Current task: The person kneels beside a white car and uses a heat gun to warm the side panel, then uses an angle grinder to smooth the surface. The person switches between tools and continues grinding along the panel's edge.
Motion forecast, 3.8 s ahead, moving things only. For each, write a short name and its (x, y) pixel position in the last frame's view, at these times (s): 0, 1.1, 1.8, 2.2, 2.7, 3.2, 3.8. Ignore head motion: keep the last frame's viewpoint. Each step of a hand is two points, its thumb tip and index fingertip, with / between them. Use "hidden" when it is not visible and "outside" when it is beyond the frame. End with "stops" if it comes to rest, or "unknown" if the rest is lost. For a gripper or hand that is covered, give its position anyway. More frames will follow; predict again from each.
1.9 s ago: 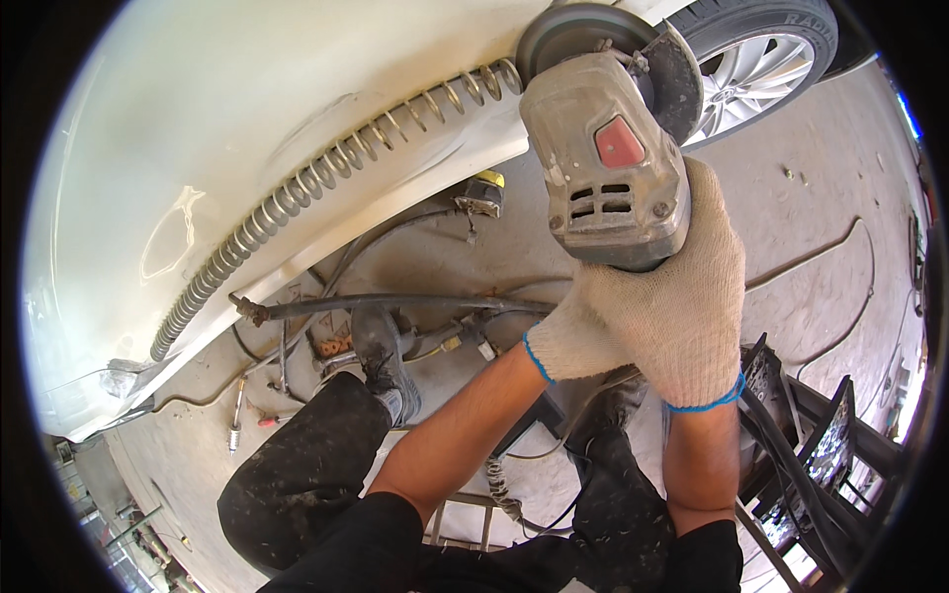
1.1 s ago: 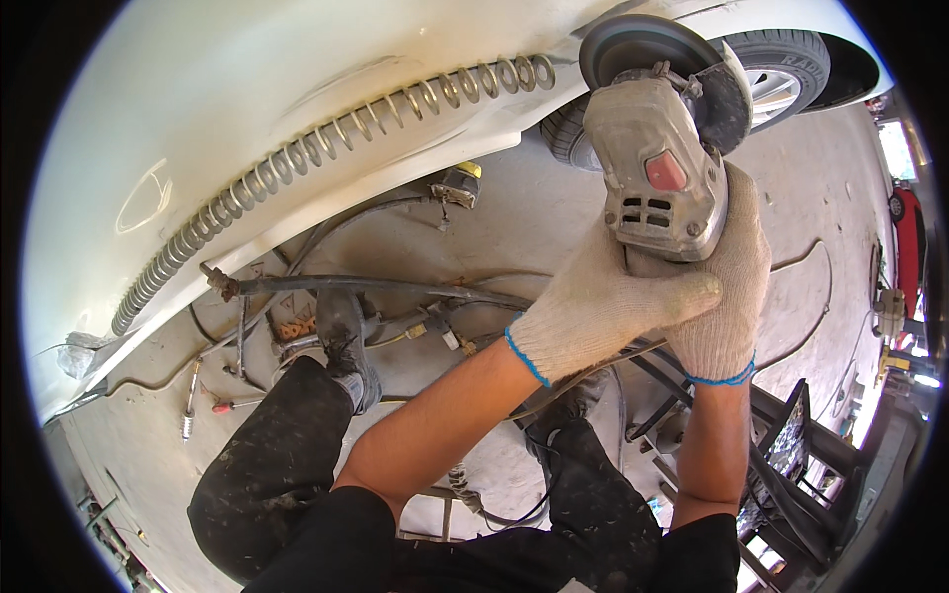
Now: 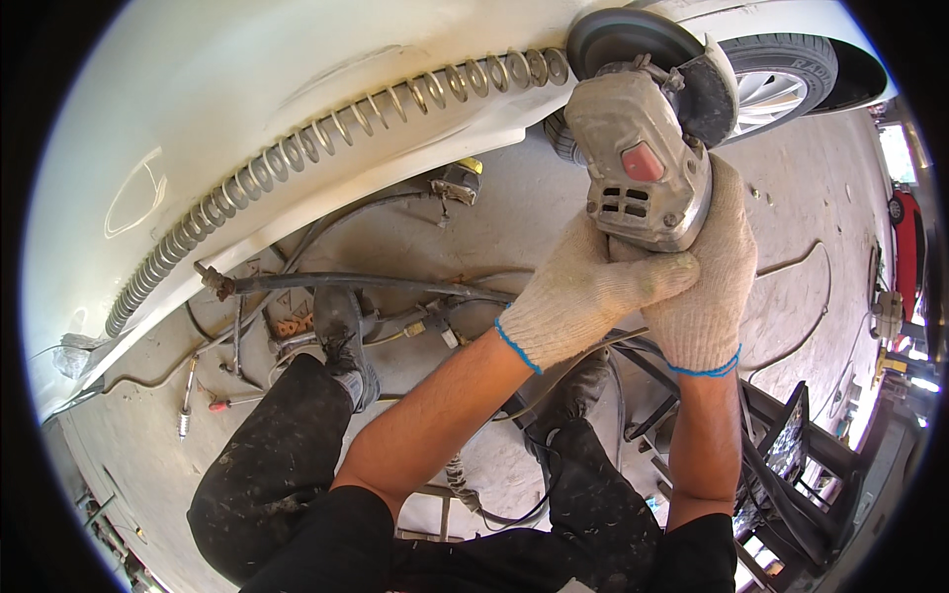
angle grinder: (641, 151) (632, 153) (653, 154) (654, 152) (660, 148) (654, 145) (635, 155)

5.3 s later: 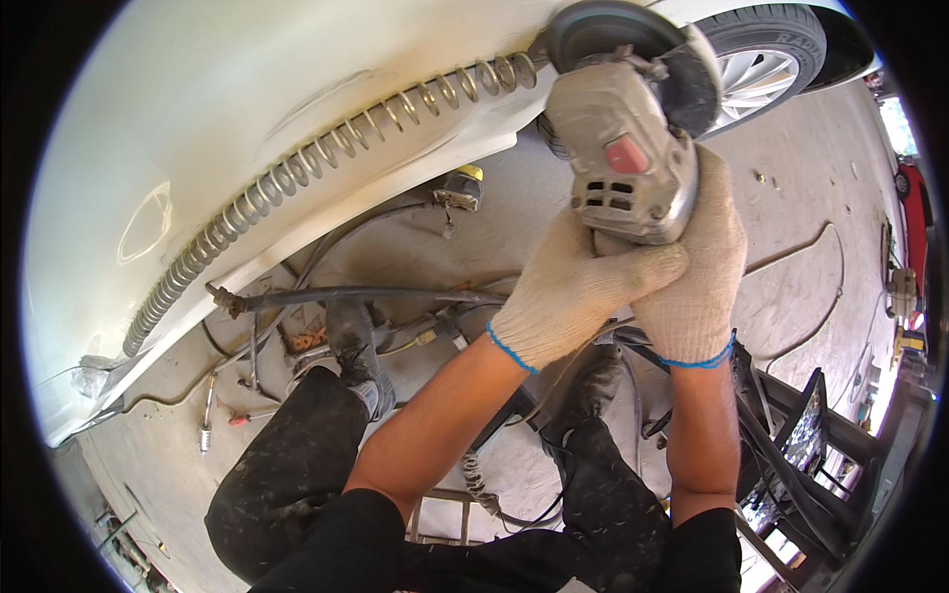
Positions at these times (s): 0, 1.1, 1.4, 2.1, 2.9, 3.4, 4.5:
angle grinder: (623, 145) (659, 122) (661, 119) (615, 143) (671, 104) (686, 171) (684, 251)
left hand: (680, 262)/(657, 197) (718, 260)/(681, 189) (719, 259)/(679, 186) (687, 258)/(655, 200) (739, 245)/(704, 184) (728, 295)/(697, 225) (643, 386)/(619, 330)
right hand: (605, 218)/(672, 146) (624, 209)/(705, 133) (626, 204)/(709, 129) (599, 225)/(672, 144) (643, 192)/(722, 121) (651, 240)/(722, 179) (669, 307)/(672, 276)

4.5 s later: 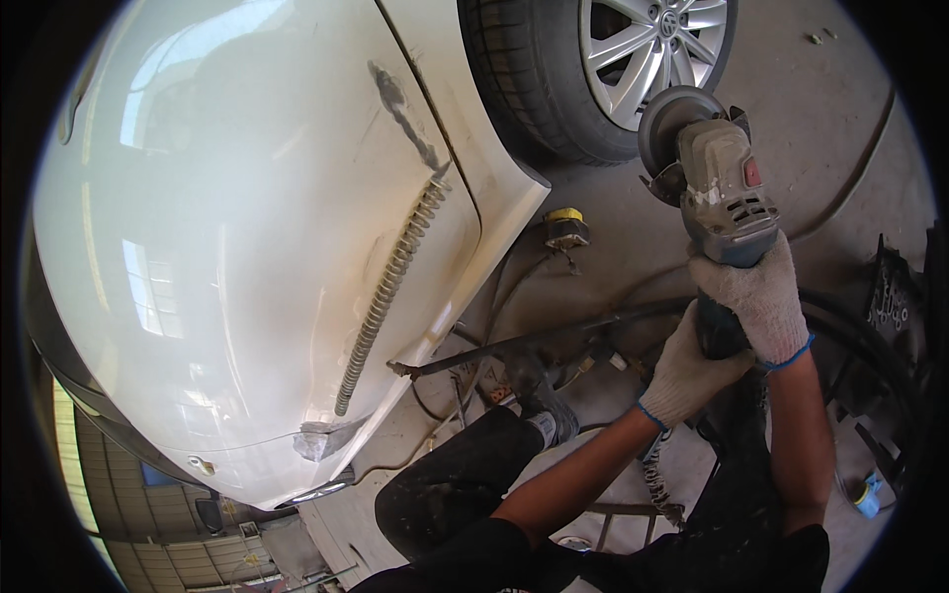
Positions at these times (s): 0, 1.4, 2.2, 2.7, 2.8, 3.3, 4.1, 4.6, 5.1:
angle grinder: (721, 193) (672, 196) (561, 160) (556, 161) (553, 157) (552, 154) (539, 157) (531, 163) (520, 154)
left hand: (753, 354)/(722, 301) (733, 336)/(690, 271) (683, 265)/(666, 214) (679, 268)/(656, 214) (676, 266)/(653, 213) (680, 267)/(649, 211) (672, 265)/(630, 210) (661, 265)/(617, 216) (663, 262)/(616, 214)
right hand: (696, 265)/(703, 229) (652, 277)/(673, 213) (572, 241)/(573, 154) (577, 240)/(574, 165) (569, 240)/(571, 162) (566, 239)/(574, 156) (557, 237)/(559, 158) (565, 238)/(565, 163) (546, 234)/(556, 156)

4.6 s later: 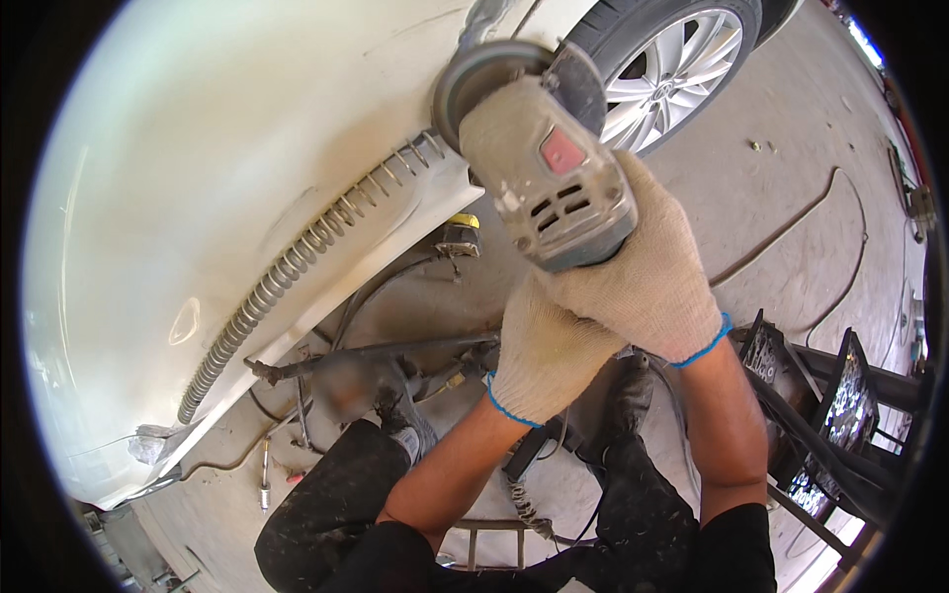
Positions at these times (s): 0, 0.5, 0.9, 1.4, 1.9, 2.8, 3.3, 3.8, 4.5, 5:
angle grinder: (540, 163) (539, 148) (550, 128) (562, 106) (529, 148) (551, 193) (522, 176) (519, 183) (522, 179) (528, 157)
left hand: (648, 311)/(610, 251) (646, 308)/(609, 249) (653, 303)/(611, 231) (660, 305)/(608, 230) (636, 316)/(582, 246) (636, 324)/(612, 265) (618, 306)/(593, 252) (620, 302)/(595, 249) (621, 300)/(591, 249) (628, 301)/(593, 238)
right hand: (554, 258)/(579, 180) (549, 250)/(583, 170) (558, 238)/(584, 149) (564, 227)/(581, 156) (538, 253)/(568, 173) (561, 273)/(593, 191) (541, 262)/(574, 173) (535, 263)/(570, 182) (544, 265)/(569, 174) (545, 256)/(574, 159)

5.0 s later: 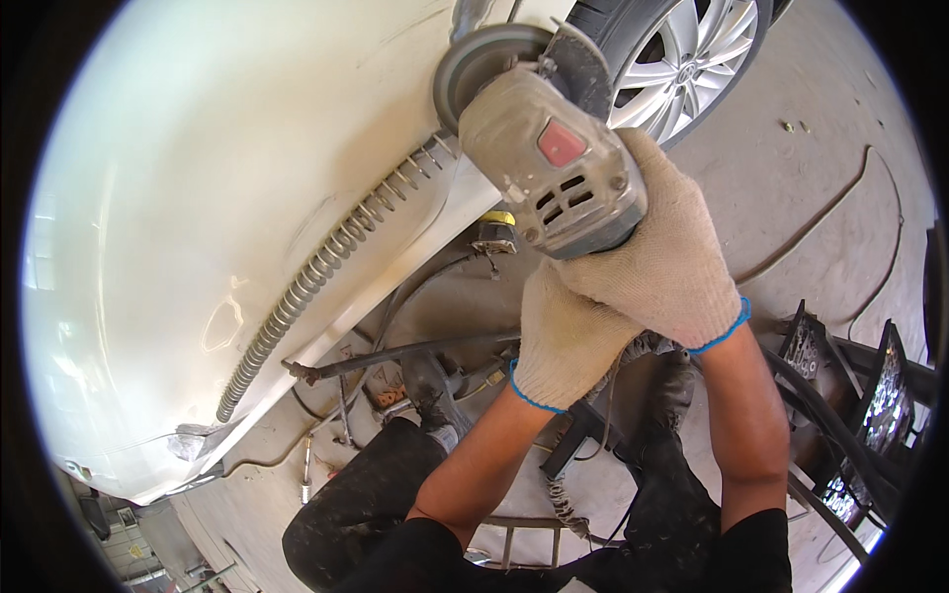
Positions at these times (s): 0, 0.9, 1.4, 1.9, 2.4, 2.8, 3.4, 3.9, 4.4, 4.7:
angle grinder: (546, 151) (586, 98) (591, 201) (676, 270) (823, 551) hidden hidden outside (689, 542) (679, 538)
left hand: (659, 296)/(620, 232) (670, 290)/(616, 210) (651, 345)/(616, 285) (660, 406)/(626, 351) (640, 542)/(627, 486) outside/(441, 587) outside outside (446, 575)/(447, 566) (471, 571)/(473, 556)
right hand: (568, 253)/(592, 150) (580, 223)/(602, 129) (592, 292)/(616, 212) (647, 319)/(668, 280) (711, 501)/(767, 400) unknown

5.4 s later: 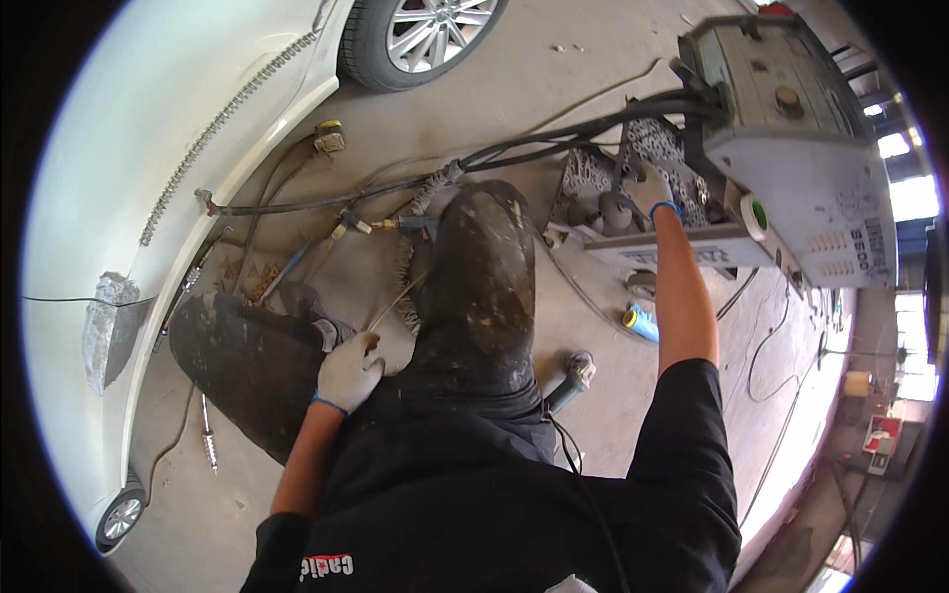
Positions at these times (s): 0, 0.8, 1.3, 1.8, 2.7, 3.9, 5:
bunch of metal washers: hidden hidden hidden (626, 199) (443, 300) (348, 325) (316, 298)
left hand: (376, 361)/(371, 341) (371, 368)/(366, 351) (375, 366)/(370, 349) (380, 360)/(375, 345) (400, 270)/(431, 271) (332, 296)/(365, 292) (301, 289)/(311, 272)
right hand: (624, 181)/(637, 165) (641, 178)/(640, 175) (634, 206)/(632, 198) (624, 196)/(620, 192) (454, 296)/(439, 279) (365, 313)/(349, 303) (356, 321)/(343, 312)

